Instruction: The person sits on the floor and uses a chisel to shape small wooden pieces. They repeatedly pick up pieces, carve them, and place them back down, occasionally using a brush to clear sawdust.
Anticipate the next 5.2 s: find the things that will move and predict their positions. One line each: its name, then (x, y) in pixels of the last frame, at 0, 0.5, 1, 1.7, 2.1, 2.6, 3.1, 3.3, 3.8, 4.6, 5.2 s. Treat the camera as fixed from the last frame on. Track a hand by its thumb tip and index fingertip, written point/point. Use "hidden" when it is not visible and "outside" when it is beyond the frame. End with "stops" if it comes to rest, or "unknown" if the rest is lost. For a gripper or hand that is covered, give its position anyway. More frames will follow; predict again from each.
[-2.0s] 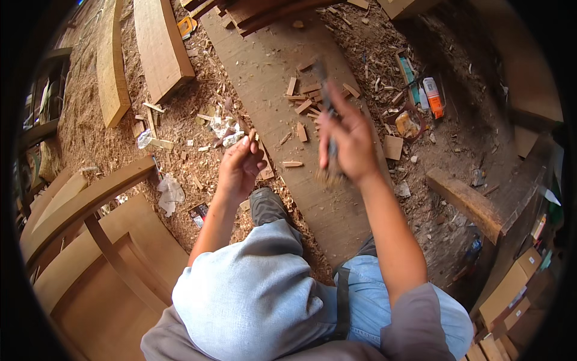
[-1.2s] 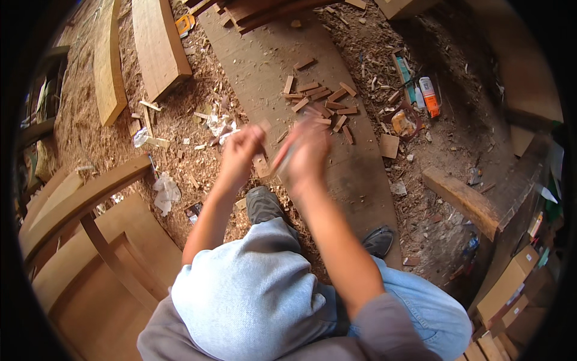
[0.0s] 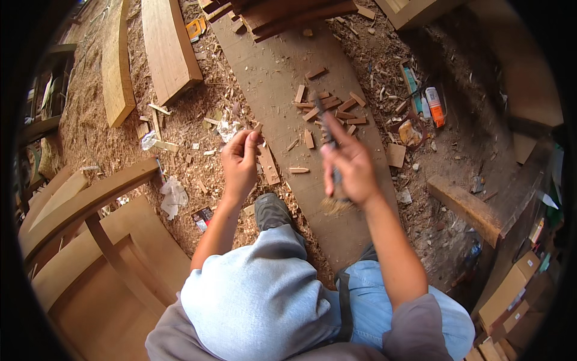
metal chisel with frayed wooden handle: (330, 149) (291, 174) (379, 107) (291, 170) (335, 132) (298, 171) (386, 111) (373, 109) (376, 97) (226, 219) (253, 211)
small whittled wooden peg: (257, 128) (263, 127) (267, 151) (264, 128) (255, 142) (271, 128) (266, 148) (267, 107) (291, 18) (92, 167) (117, 186)
left hand: (253, 134)/(261, 138) (260, 134)/(266, 139) (267, 152)/(270, 156) (262, 134)/(266, 139) (253, 147)/(255, 149) (270, 135)/(269, 136) (264, 154)/(265, 155) (264, 113)/(267, 119) (285, 30)/(275, 44) (85, 181)/(121, 177) (121, 210)/(140, 185)
right hand: (326, 151)/(325, 116) (286, 181)/(282, 148) (383, 87)/(398, 72) (285, 180)/(281, 146) (330, 127)/(335, 97) (292, 173)/(290, 143) (383, 101)/(391, 80) (362, 103)/(363, 77) (371, 114)/(347, 80) (223, 257)/(159, 161) (255, 251)/(185, 156)

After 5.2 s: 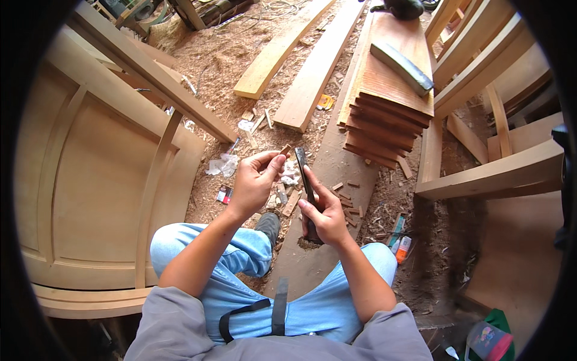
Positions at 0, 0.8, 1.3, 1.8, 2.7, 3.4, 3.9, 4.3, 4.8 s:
metal chisel with frayed wooden handle: (308, 194) (295, 193) (297, 197) (299, 201) (302, 203) (304, 203) (303, 203) (302, 201) (311, 202)
small whittled wooden peg: (285, 151) (272, 154) (276, 153) (277, 160) (282, 156) (284, 160) (277, 153) (282, 159) (291, 156)
left hand: (282, 157)/(287, 158) (274, 161)/(274, 164) (274, 158)/(276, 160) (278, 162)/(279, 166) (283, 161)/(280, 164) (283, 165)/(280, 165) (275, 160)/(272, 158) (278, 163)/(277, 159) (290, 162)/(290, 157)
right hand: (299, 203)/(306, 167) (288, 195)/(288, 165) (292, 208)/(291, 177) (295, 209)/(294, 177) (296, 209)/(298, 179) (298, 206)/(296, 179) (296, 208)/(296, 177) (296, 207)/(298, 176) (302, 208)/(305, 176)

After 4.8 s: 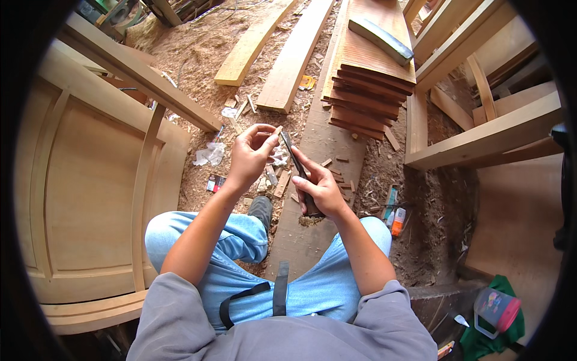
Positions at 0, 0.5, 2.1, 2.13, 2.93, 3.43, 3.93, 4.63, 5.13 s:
metal chisel with frayed wooden handle: (302, 174) (300, 175) (314, 168) (311, 168) (339, 158) (302, 175) (294, 179) (316, 165) (301, 173)
small whittled wooden peg: (278, 131) (278, 132) (275, 129) (275, 129) (292, 154) (272, 137) (277, 139) (275, 127) (280, 136)
left hand: (278, 137)/(277, 132) (280, 138)/(280, 134) (274, 130)/(276, 131) (274, 130)/(276, 131) (287, 150)/(286, 156) (270, 138)/(272, 141) (276, 143)/(272, 149) (271, 132)/(274, 132) (276, 138)/(277, 137)
right hand: (294, 181)/(294, 149) (294, 176)/(295, 148) (310, 172)/(309, 145) (308, 174)/(307, 146) (330, 153)/(337, 138) (295, 177)/(293, 151) (291, 179)/(289, 156) (313, 165)/(316, 139) (295, 176)/(293, 151)

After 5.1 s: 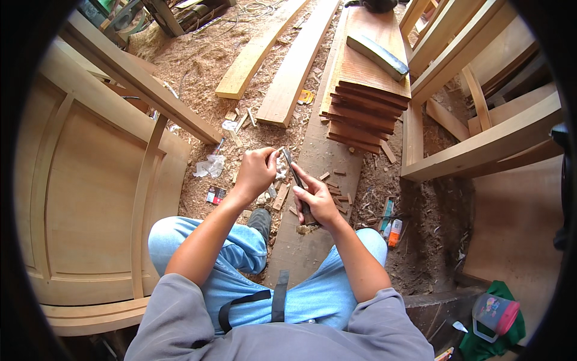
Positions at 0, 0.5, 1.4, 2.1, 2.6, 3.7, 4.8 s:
metal chisel with frayed wooden handle: (299, 186) (343, 173) (327, 174) (291, 190) (337, 174) (295, 193) (333, 184)
small whittled wooden peg: (279, 151) (295, 173) (298, 174) (270, 155) (275, 161) (274, 158) (303, 176)
left hand: (276, 152)/(277, 151) (289, 171)/(284, 177) (291, 177)/(289, 179) (268, 157)/(270, 162) (272, 162)/(274, 169) (275, 162)/(278, 167) (294, 173)/(295, 176)
right hand: (294, 189)/(292, 165) (338, 163)/(340, 153) (320, 167)/(328, 155) (287, 189)/(283, 168) (339, 160)/(340, 147) (308, 172)/(305, 165) (332, 169)/(335, 157)

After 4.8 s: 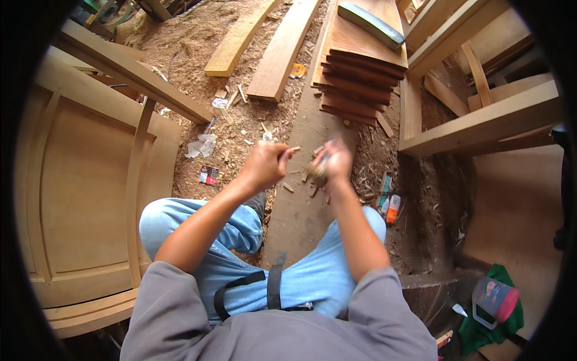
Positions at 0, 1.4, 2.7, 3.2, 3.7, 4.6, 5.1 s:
metal chisel with frayed wooden handle: (326, 157) (331, 147) (317, 153) (306, 152) (312, 151) (342, 164) (305, 147)
small reddish-brown wooden piece: hidden hidden hidden hidden hidden (309, 186) (250, 125)
left hand: (284, 147)/(286, 150) (282, 179)/(278, 177) (111, 222)/(98, 128) unknown
right hand: (325, 141)/(329, 129) (322, 141)/(334, 128) (309, 150)/(316, 136) (301, 151)/(304, 138) (305, 149)/(310, 135) (331, 158)/(342, 151) (299, 148)/(306, 129)

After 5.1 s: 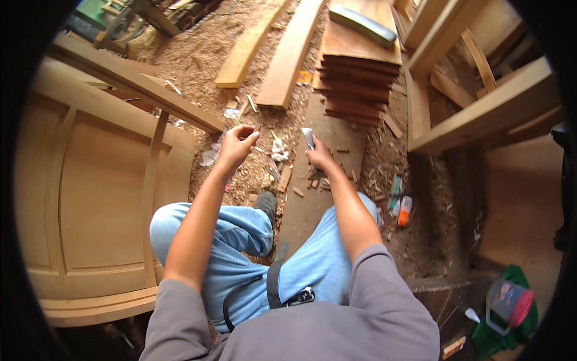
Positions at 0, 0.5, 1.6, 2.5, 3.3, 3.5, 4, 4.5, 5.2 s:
metal chisel with frayed wooden handle: (313, 152) (287, 150) (307, 172) (329, 167) (316, 185) (358, 167) (315, 175) (335, 156) (308, 176)
small reddish-brown wooden piece: (255, 132) (234, 143) (295, 139) (314, 158) (304, 150) (304, 156) (304, 140) (288, 135) (292, 141)
left hand: (258, 135)/(257, 134) (235, 146)/(235, 147) (295, 139)/(297, 140) (313, 154)/(315, 153) (311, 157)/(312, 159) (304, 154)/(307, 157) (301, 139)/(305, 142) (293, 140)/(297, 146) (291, 142)/(295, 144)
right hand: (307, 153)/(314, 135) (277, 153)/(279, 130) (301, 167)/(306, 147) (315, 167)/(332, 143) (327, 164)/(336, 149) (355, 152)/(367, 137) (309, 174)/(310, 151) (333, 150)/(342, 133) (304, 166)/(306, 152)

